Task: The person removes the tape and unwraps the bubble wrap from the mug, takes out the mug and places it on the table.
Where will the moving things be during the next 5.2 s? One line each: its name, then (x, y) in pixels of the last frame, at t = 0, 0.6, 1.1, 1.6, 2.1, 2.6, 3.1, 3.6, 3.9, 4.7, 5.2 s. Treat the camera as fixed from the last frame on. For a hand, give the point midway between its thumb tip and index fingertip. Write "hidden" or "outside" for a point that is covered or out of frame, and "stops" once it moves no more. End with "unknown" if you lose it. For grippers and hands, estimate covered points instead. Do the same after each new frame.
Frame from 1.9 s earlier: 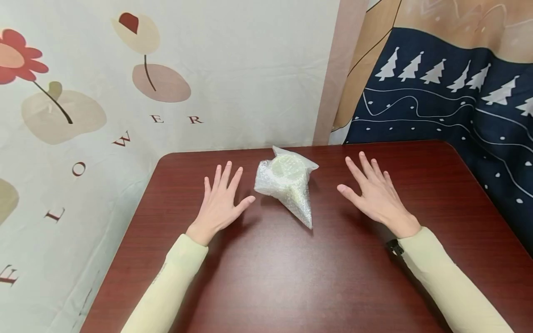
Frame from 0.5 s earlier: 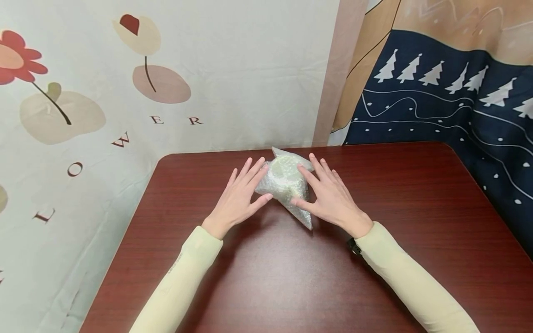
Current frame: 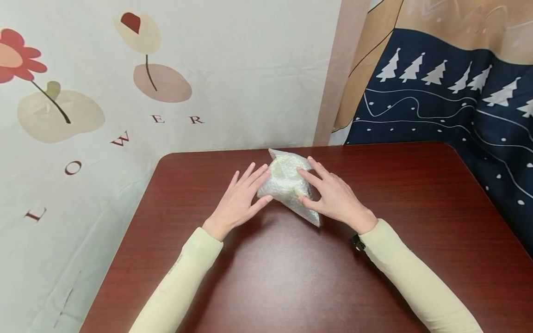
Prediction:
right hand: (292, 184) (294, 184) (292, 184) (283, 188) (280, 193) (281, 193) (280, 192) (280, 190) (280, 189) (280, 186) (281, 184)

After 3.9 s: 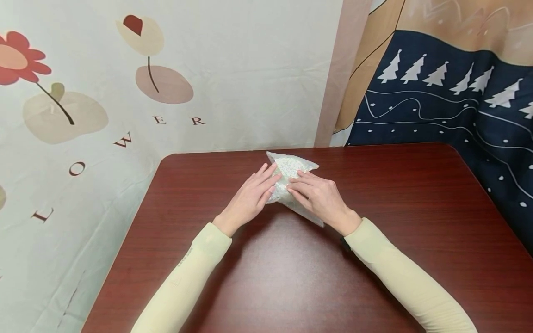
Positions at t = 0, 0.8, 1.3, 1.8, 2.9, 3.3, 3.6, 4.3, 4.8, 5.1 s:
left hand: (270, 182) (273, 184) (272, 185) (272, 185) (273, 184) (273, 185) (273, 184) (273, 183) (266, 171) (263, 168)
right hand: (281, 190) (281, 187) (282, 186) (284, 184) (286, 173) (290, 162) (295, 160) (295, 171) (298, 172) (301, 171)

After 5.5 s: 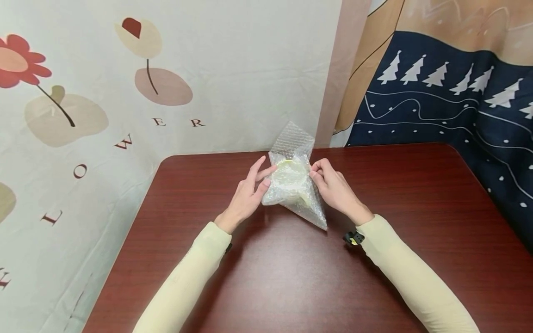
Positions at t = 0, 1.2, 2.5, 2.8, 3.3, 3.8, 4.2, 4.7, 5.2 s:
clear bubble wrap sheet: (292, 179) (293, 180) (295, 183) (295, 183) (293, 185) (291, 187) (289, 191) (290, 195) (290, 198)
left hand: (261, 167) (271, 187) (271, 183) (270, 182) (269, 182) (269, 182) (274, 184) (275, 191) (275, 190)
right hand: (306, 172) (304, 175) (317, 187) (318, 195) (312, 206) (306, 222) (299, 236) (293, 246) (291, 260)

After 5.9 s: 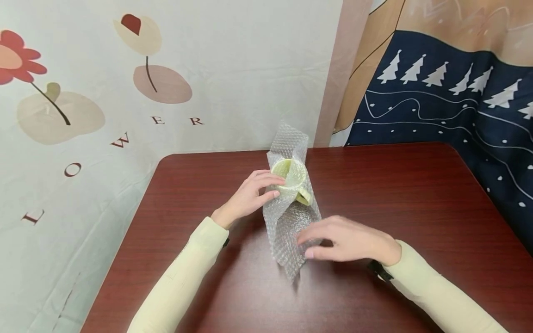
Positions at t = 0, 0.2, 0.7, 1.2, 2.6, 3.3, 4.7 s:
left hand: (274, 189) (275, 189) (275, 188) (279, 187) (273, 176) (274, 176) unknown
right hand: (294, 249) (296, 208) (288, 186) (290, 188) (291, 184) (299, 181) (334, 182)

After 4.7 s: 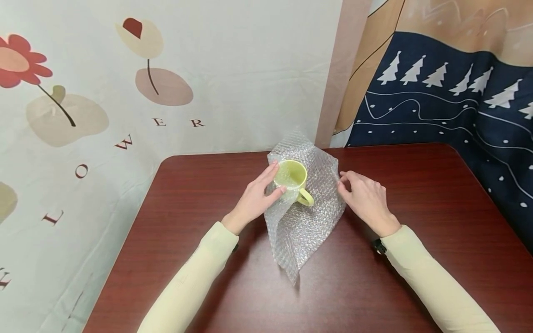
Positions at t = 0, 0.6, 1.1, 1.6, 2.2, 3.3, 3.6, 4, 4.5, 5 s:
right hand: (335, 183) (349, 188) (348, 165) (310, 176) (296, 179) unknown

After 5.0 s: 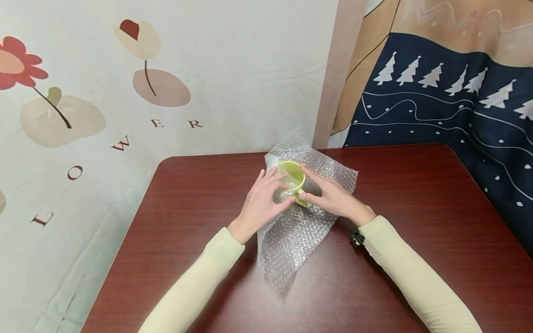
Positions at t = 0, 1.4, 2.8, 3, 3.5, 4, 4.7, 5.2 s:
clear bubble wrap sheet: (296, 205) (293, 207) (287, 207) stops
left hand: (284, 194) (259, 185) (224, 180) (224, 188) (214, 189) (215, 194) (223, 206) (223, 210)

